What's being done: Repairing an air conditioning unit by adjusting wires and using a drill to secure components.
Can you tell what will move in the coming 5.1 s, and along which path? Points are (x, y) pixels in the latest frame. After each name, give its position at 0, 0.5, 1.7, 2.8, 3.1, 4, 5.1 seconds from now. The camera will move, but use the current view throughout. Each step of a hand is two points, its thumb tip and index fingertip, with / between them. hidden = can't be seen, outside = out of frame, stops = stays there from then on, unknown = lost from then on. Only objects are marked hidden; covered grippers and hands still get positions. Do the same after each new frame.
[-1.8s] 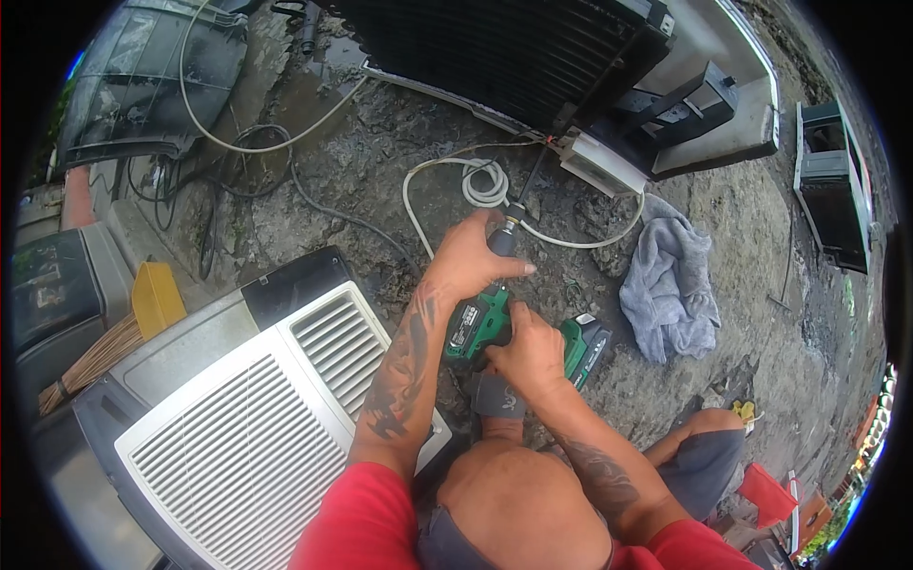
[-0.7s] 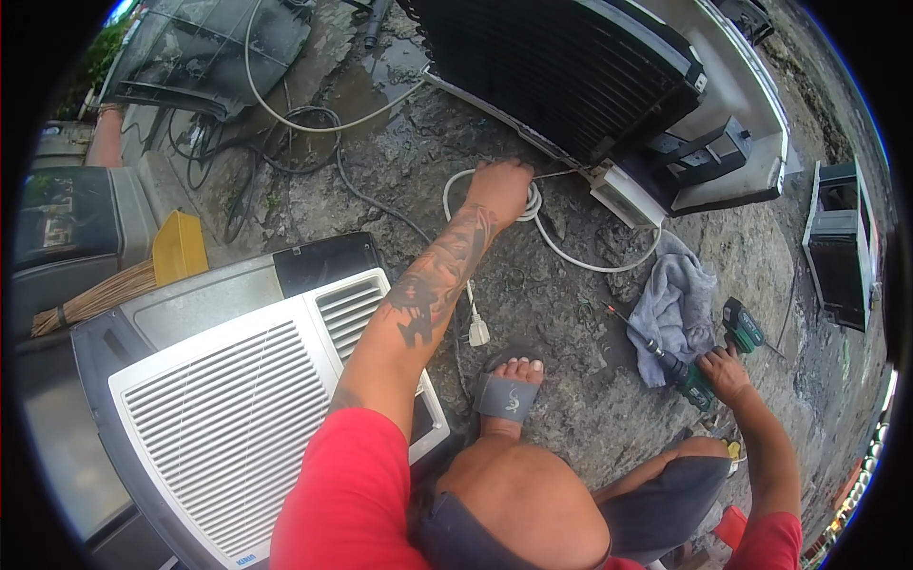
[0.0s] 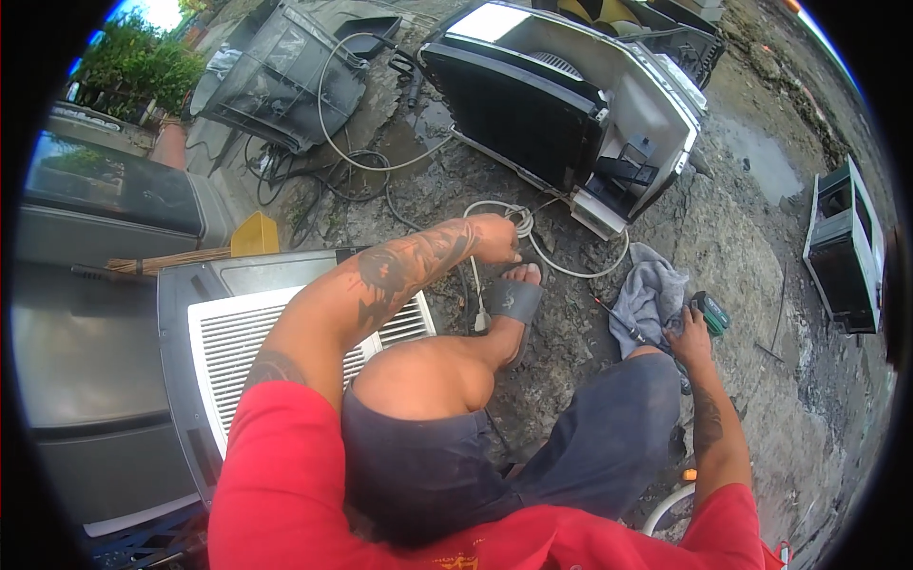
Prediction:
thin copper sensor wire: (525, 215) (541, 199) (511, 204) (507, 159) (502, 155) (505, 155) (511, 152)
left hand: (514, 254)/(512, 241) (545, 205)/(540, 202) (501, 209)/(508, 216) (500, 152)/(500, 151) (492, 148)/(491, 147) (488, 148)/(485, 147) (500, 151)/(498, 149)
right hand: (670, 333)/(688, 308) (661, 354)/(679, 311) stops

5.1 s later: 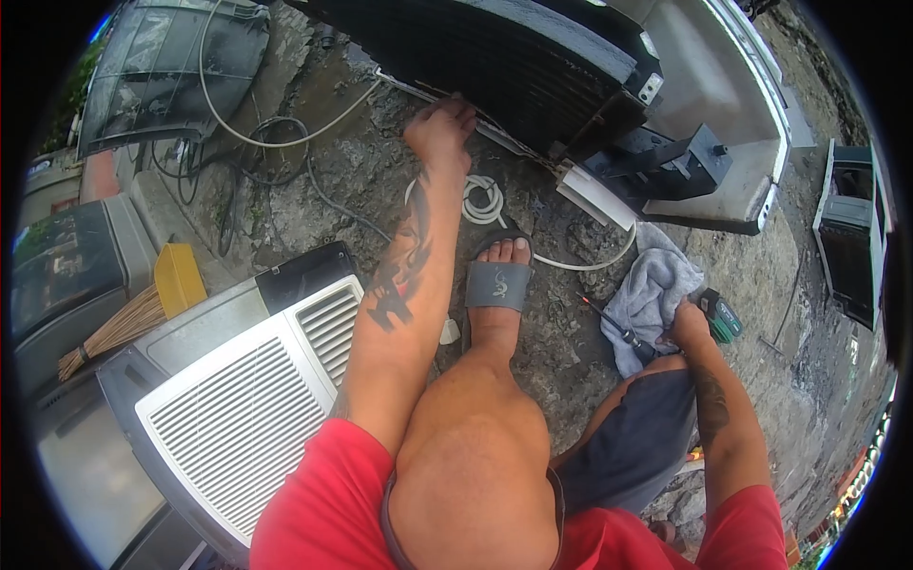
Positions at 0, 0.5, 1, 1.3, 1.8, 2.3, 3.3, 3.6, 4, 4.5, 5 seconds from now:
thin copper sensor wire: (471, 108) (480, 112) (463, 104) (463, 104) (463, 104) (475, 110) (483, 116) (483, 114) (481, 112) (446, 105) (424, 90)
left hand: (455, 101)/(452, 98) (473, 114)/(479, 111) (445, 168)/(438, 175) (453, 137)/(443, 139) (490, 136)/(482, 139) (482, 118)/(483, 119) (483, 115)/(484, 114) (487, 118)/(486, 117) (481, 117)/(481, 114) (432, 106)/(429, 104) (415, 91)/(410, 89)

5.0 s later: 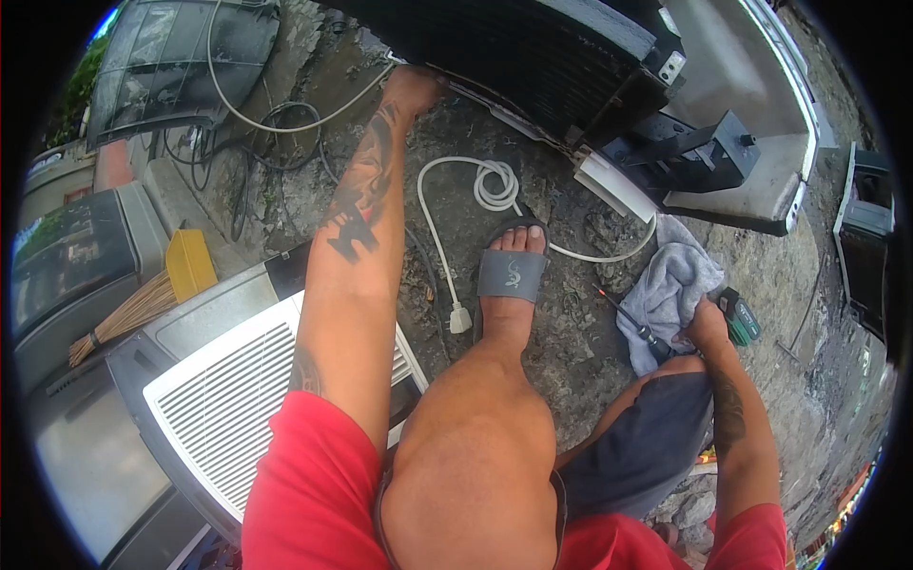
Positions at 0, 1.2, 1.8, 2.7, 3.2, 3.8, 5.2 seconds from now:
thin copper sensor wire: (459, 81) (426, 87) (400, 70) (342, 47) (340, 35) (343, 19) (371, 45)
left hand: (451, 82)/(446, 81) (379, 84)/(378, 77) (362, 45)/(346, 41) (371, 62)/(375, 66) (386, 39)/(390, 41) (390, 45)/(395, 49) (434, 53)/(430, 52)
right hand: (683, 345)/(706, 302) (688, 351)/(713, 307) (693, 348)/(715, 298) outside outside outside outside

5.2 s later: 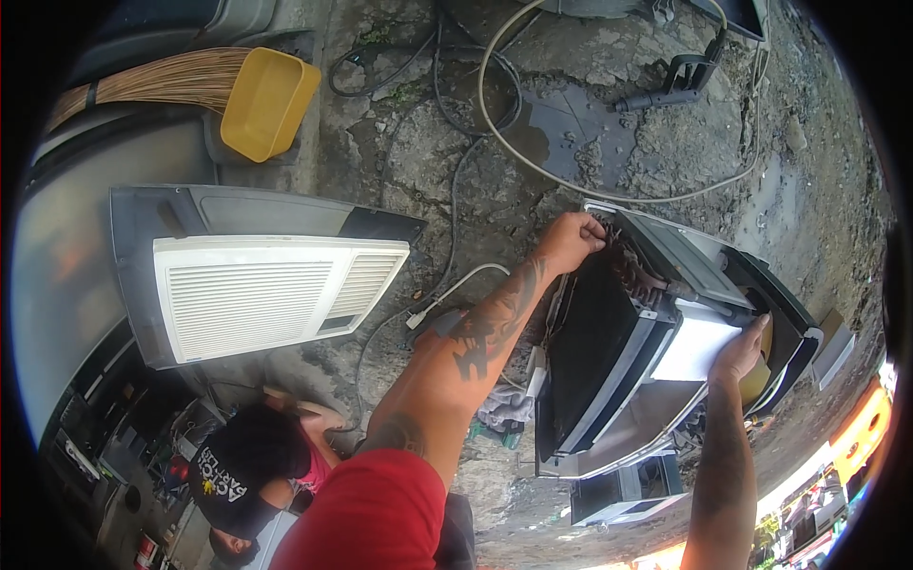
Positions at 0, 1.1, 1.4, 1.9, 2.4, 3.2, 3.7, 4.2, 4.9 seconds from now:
thin copper sensor wire: (596, 237) (606, 193) (645, 210) (600, 210) (596, 219) (608, 214) hidden hidden hidden
left hand: (600, 244)/(602, 236) (588, 209)/(588, 214) (627, 194)/(644, 189) (602, 213)/(607, 204) (597, 223)/(596, 215) (597, 213)/(602, 209) (551, 223)/(540, 229) (451, 314)/(440, 304) (359, 495)/(349, 449)
right hand: (768, 314)/(756, 316) (765, 314)/(747, 314) (766, 316)/(748, 317) (762, 314)/(748, 315) (763, 315)/(743, 317) (763, 314)/(744, 314) (762, 310)/(746, 310) (760, 300)/(744, 303) (406, 516)/(425, 505)

